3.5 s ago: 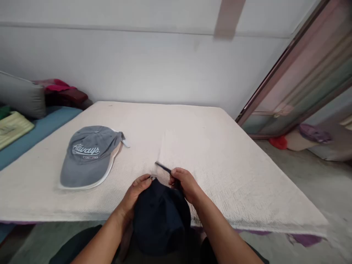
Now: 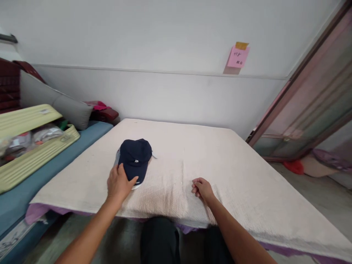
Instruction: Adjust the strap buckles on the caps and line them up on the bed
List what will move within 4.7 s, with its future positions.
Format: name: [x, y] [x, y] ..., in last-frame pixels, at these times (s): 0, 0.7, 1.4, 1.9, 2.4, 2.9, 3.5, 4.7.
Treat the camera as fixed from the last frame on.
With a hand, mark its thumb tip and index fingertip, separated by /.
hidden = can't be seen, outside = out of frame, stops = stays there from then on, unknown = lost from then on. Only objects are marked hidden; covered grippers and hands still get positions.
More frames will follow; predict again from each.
left hand: [134, 175]/[122, 163] [138, 177]/[125, 162] [127, 174]/[117, 162] [150, 176]/[152, 174] [150, 177]/[152, 176] [196, 174]/[199, 194] [206, 155]/[218, 187] [126, 181]/[115, 179]
right hand: [193, 183]/[194, 182] [195, 184]/[194, 182] [200, 185]/[198, 182] [199, 185]/[197, 183] [199, 185]/[197, 183] [228, 172]/[215, 183] [321, 158]/[272, 180] [201, 213]/[198, 216]

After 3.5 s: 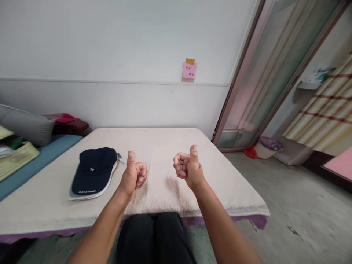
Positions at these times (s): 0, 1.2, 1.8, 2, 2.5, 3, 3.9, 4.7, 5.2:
navy blue baseball cap: [94, 170] [94, 170] [96, 168] [97, 168] [99, 169] [107, 164] [156, 209] [141, 222] [153, 234]
left hand: [130, 153]/[142, 176] [85, 190]/[74, 191] [98, 182]/[79, 179] [97, 181]/[81, 177] [98, 183]/[76, 181] [100, 169]/[96, 171] [139, 222]/[139, 207] [121, 232]/[120, 206] [134, 234]/[139, 228]
right hand: [195, 144]/[177, 164] [155, 204]/[152, 208] [156, 205]/[152, 208] [156, 206]/[153, 209] [160, 209]/[156, 211] [165, 207]/[161, 209] [178, 199]/[169, 194] [174, 234]/[165, 229] [185, 246]/[172, 235]

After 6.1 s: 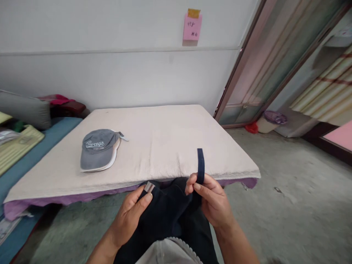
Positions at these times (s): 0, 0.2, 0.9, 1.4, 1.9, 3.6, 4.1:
navy blue baseball cap: [167, 209] [169, 230] [171, 237] [171, 236] [173, 241] [184, 219] [168, 231]
left hand: [150, 193]/[155, 184] [149, 197]/[152, 187] [168, 197]/[170, 203] [159, 200]/[162, 203] [161, 202]/[164, 205] [170, 197]/[173, 202] [158, 198]/[165, 203]
right hand: [192, 183]/[189, 183] [188, 186]/[182, 189] [176, 199]/[175, 200] [181, 196]/[180, 201] [178, 197]/[181, 202] [185, 199]/[185, 200] [173, 200]/[176, 204]

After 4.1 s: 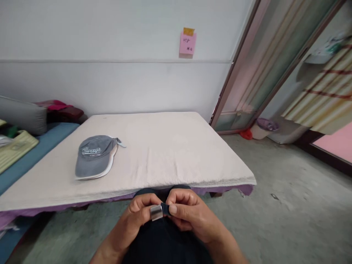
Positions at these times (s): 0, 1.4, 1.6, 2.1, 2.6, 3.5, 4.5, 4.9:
navy blue baseball cap: [164, 241] [171, 250] [172, 250] [177, 247] [179, 248] [172, 257] [174, 263] [173, 260]
left hand: [155, 206]/[161, 211] [168, 214]/[167, 214] [165, 214]/[157, 214] [162, 209]/[159, 217] [162, 213]/[160, 220] [168, 221]/[165, 224] [157, 207]/[163, 224] [160, 213]/[160, 224]
right hand: [169, 208]/[172, 211] [170, 217]/[166, 209] [173, 215]/[170, 210] [179, 208]/[174, 205] [183, 207]/[181, 203] [169, 220]/[168, 213] [168, 225]/[169, 220] [174, 220]/[168, 213]

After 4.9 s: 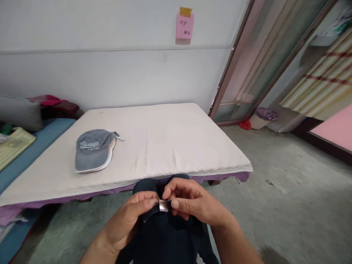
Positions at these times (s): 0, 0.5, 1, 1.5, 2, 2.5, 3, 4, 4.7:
navy blue baseball cap: [171, 238] [171, 240] [167, 241] [168, 236] [164, 219] [164, 218] [158, 214] [164, 179] [170, 157]
left hand: [158, 199]/[158, 209] [163, 209]/[162, 212] [157, 195]/[161, 214] [165, 206]/[166, 210] [136, 200]/[144, 195] [144, 197]/[150, 208] [134, 189]/[134, 201] unknown
right hand: [170, 203]/[165, 198] [169, 207]/[165, 200] [164, 212]/[168, 207] [165, 208]/[164, 202] [169, 187]/[167, 187] [172, 176]/[171, 175] [175, 185]/[171, 178] [189, 153]/[186, 150] [198, 161]/[191, 162]

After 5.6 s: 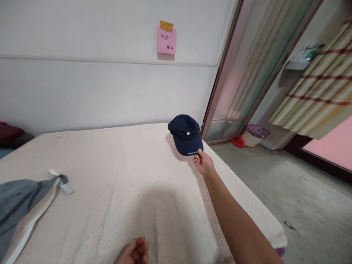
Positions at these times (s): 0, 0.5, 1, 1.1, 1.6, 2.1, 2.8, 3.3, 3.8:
navy blue baseball cap: [186, 135] [186, 148] stops
gray "Always" baseball cap: [19, 209] [19, 209] [19, 209] [19, 209] [19, 209] [6, 223] [9, 222] [7, 209] outside
right hand: [198, 148]/[200, 154] [198, 158]/[197, 159] [175, 200]/[175, 197] [166, 213]/[165, 210] [160, 219]/[161, 213] [159, 219]/[160, 213] [160, 218]/[160, 213] [158, 219]/[158, 215] outside

